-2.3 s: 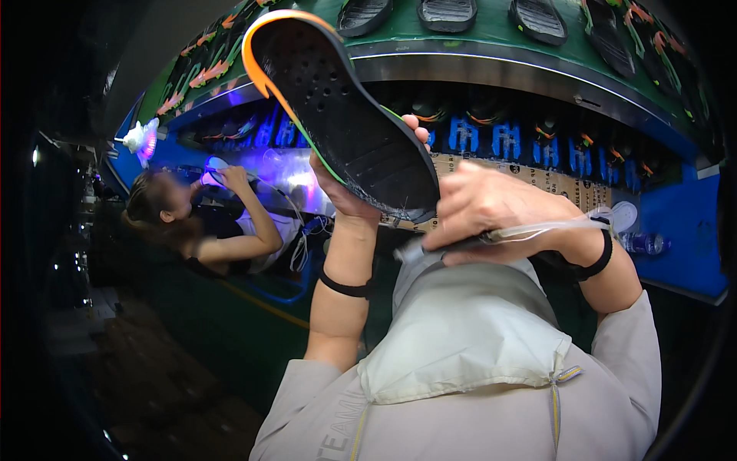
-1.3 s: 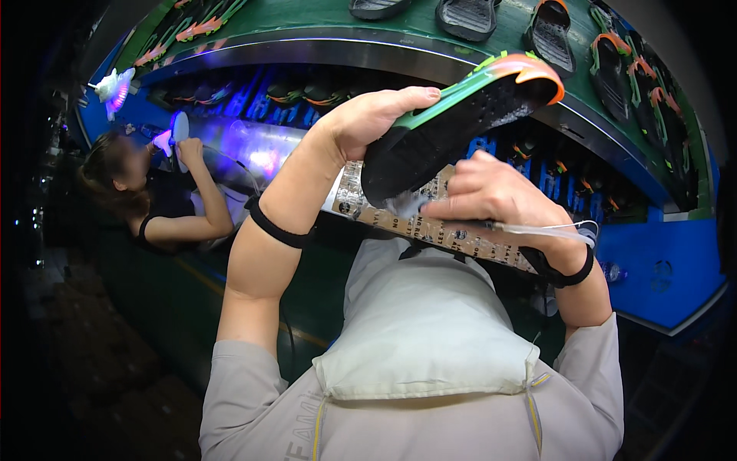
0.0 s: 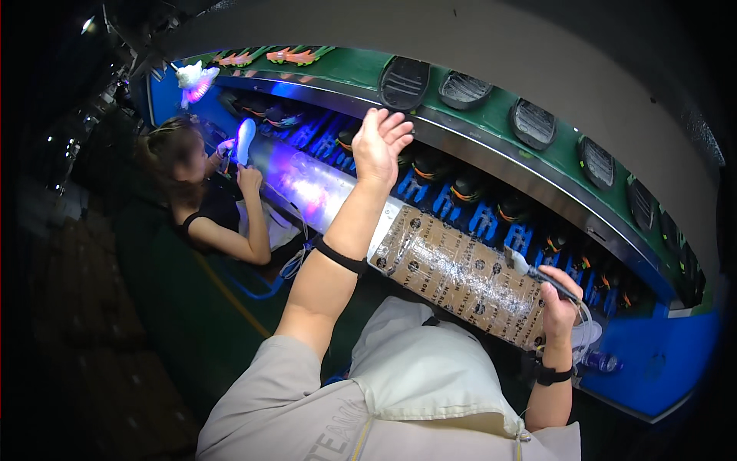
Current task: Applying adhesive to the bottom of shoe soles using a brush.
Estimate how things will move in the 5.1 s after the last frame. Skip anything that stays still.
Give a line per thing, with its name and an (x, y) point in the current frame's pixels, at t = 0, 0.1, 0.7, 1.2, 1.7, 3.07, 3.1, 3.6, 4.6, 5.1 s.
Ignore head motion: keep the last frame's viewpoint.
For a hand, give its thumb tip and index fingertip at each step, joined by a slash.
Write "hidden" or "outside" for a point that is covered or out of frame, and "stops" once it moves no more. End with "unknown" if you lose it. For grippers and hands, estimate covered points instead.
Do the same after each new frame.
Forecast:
glue brush with feed tube: (547, 280) (549, 285) (527, 283) (502, 274) (497, 275) (484, 224) (479, 219) (470, 196) (468, 281) (497, 281)
black sole with orange-green trim: (404, 83) (404, 83) (425, 72) (431, 77) stops
black sole with orange-green trim: (299, 53) (299, 53) (299, 53) (303, 51) (307, 64) (421, 219) (424, 222) (444, 220) (427, 176) (518, 200)
left hand: (369, 107)/(386, 111) (381, 100)/(365, 92) (429, 88)/(409, 56) (319, 64)/(309, 60) (317, 88)/(307, 85) (374, 193)/(431, 188) (377, 196)/(436, 190) (399, 184)/(450, 183) (348, 151)/(445, 155) (488, 139)/(510, 169)
right hand: (542, 285)/(542, 271) (540, 291)/(541, 277) (522, 287)/(525, 277) (500, 281)/(507, 270) (494, 281)/(499, 272) (479, 232)/(477, 214) (473, 227)/(472, 208) (464, 208)/(465, 187) (459, 295)/(453, 273) (486, 286)/(478, 268)

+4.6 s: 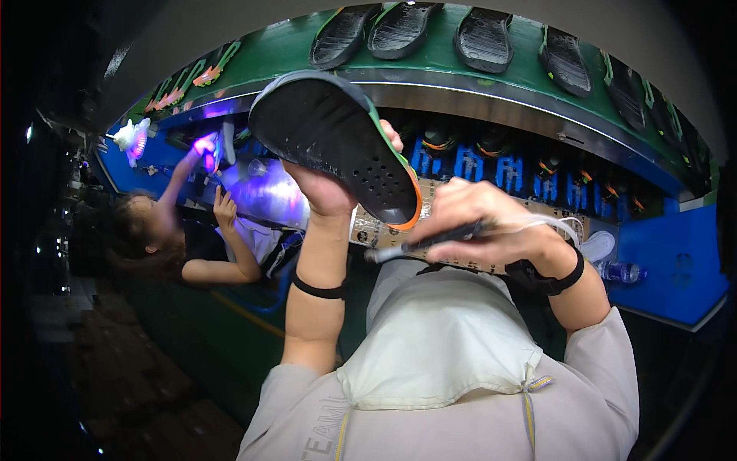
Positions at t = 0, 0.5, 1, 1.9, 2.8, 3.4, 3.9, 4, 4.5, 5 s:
glue brush with feed tube: (435, 240) (472, 229) (461, 237) (441, 183) (407, 174) (391, 193) (402, 215) (402, 250) (416, 237) (410, 229)
black sole with orange-green trim: (336, 144) (444, 129) (422, 138) (387, 195) (396, 198) (367, 178) (338, 166) (330, 161) (375, 143) (395, 165)
left hand: (267, 148)/(368, 111) (403, 77)/(448, 101) (413, 90)/(434, 124) (372, 205)/(405, 192) (369, 195)/(405, 174) (342, 194)/(388, 170) (316, 182)/(370, 157) (312, 183)/(362, 156) (321, 149)/(385, 141) (358, 149)/(383, 162)
right hand: (431, 257)/(416, 236) (462, 238)/(445, 220) (455, 251)/(429, 233) (432, 189)/(428, 178) (398, 178)/(394, 160) (386, 202)/(373, 184) (397, 224)/(381, 204) (394, 262)/(373, 249) (409, 254)/(388, 239) (419, 243)/(385, 227)

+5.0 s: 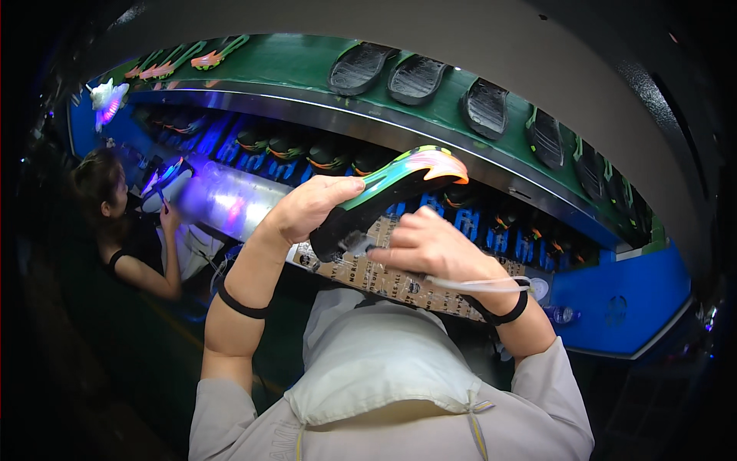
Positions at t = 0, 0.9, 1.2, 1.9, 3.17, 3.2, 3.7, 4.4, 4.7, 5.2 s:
glue brush with feed tube: (397, 263) (389, 233) (401, 243) (415, 222) (428, 208) (429, 208) (424, 213) (402, 196) (395, 207) (393, 204)
black sole with orange-green trim: (386, 202) (356, 227) (346, 231) (304, 59) stops
black sole with orange-green trim: (219, 53) (219, 53) (219, 53) (219, 53) (216, 108) (233, 111) (345, 225) (372, 233) stops
left hand: (359, 180)/(377, 197) (322, 225)/(362, 221) (316, 229)/(356, 225) (243, 88)/(285, 88) (210, 83)/(214, 83) (216, 87)/(222, 87) (337, 222)/(352, 211) (325, 207)/(371, 200) (332, 201)/(368, 188) (324, 201)/(367, 187)
right hand: (402, 276)/(376, 258) (385, 237)/(379, 218) (378, 251)/(375, 233) (413, 235)/(412, 212) (429, 209)/(424, 201) (431, 210)/(426, 202) (423, 211)/(417, 202) (393, 198)/(388, 190) (389, 206)/(386, 193) (379, 215)/(376, 189)

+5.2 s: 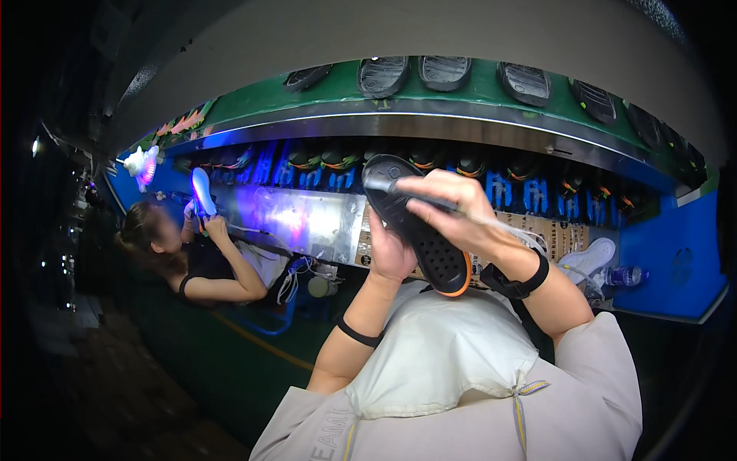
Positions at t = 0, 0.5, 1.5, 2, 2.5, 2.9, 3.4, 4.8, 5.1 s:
glue brush with feed tube: (424, 196) (414, 214) (411, 245) (421, 228) (432, 235) (467, 210) (425, 196) (385, 187) (395, 194)
black sole with orange-green trim: (416, 226) (386, 227) (317, 174) (394, 146) (400, 161) (372, 247) (398, 223) (369, 200) (361, 196)
left hand: (365, 205)/(403, 181) (341, 206)/(382, 185) (264, 176)/(330, 138) (344, 107)/(399, 103) (379, 111)/(416, 138) (336, 237)/(376, 242) (375, 229)/(411, 213) (340, 212)/(377, 187) (340, 206)/(379, 186)
right hand: (413, 209)/(403, 185) (410, 227)/(398, 207) (408, 261)/(395, 244) (420, 237)/(400, 222) (434, 257)/(411, 238) (464, 217)/(458, 209) (412, 202)/(412, 194) (380, 198)/(373, 174) (386, 204)/(377, 190)

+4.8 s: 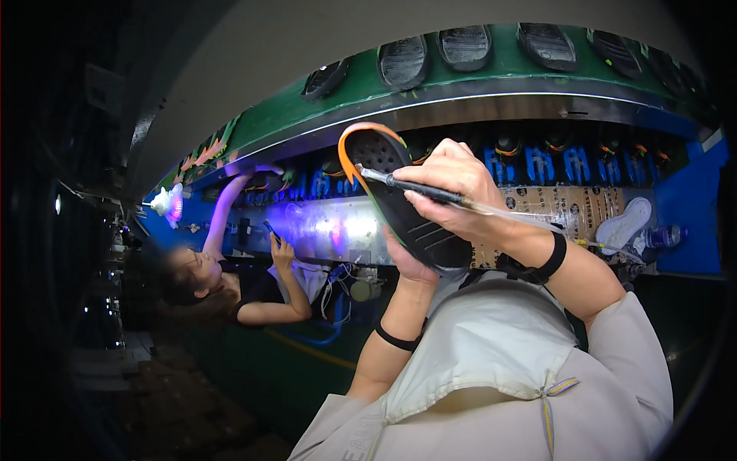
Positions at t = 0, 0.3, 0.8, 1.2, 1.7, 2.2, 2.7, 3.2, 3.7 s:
glue brush with feed tube: (417, 188) (428, 194) (424, 235) (446, 258) (458, 268) (464, 249) (470, 241) (477, 142) (456, 202)
black sole with orange-green trim: (403, 202) (394, 199) (374, 186) (363, 187) (351, 167) (424, 153) (437, 178) (433, 209) (345, 173)
left hand: (376, 219)/(410, 186) (374, 213)/(411, 185) (366, 213)/(399, 182) (353, 211)/(389, 175) (320, 206)/(381, 155) (374, 160)/(417, 153) (403, 162)/(430, 171) (400, 207)/(442, 200) (305, 177)/(355, 157)
right hand: (414, 199)/(402, 176) (420, 206)/(409, 193) (426, 239)/(404, 227) (440, 271)/(420, 259) (458, 278)/(434, 268) (462, 265)/(435, 255) (465, 256)/(444, 248) (469, 157)/(461, 140) (461, 217)/(447, 193)

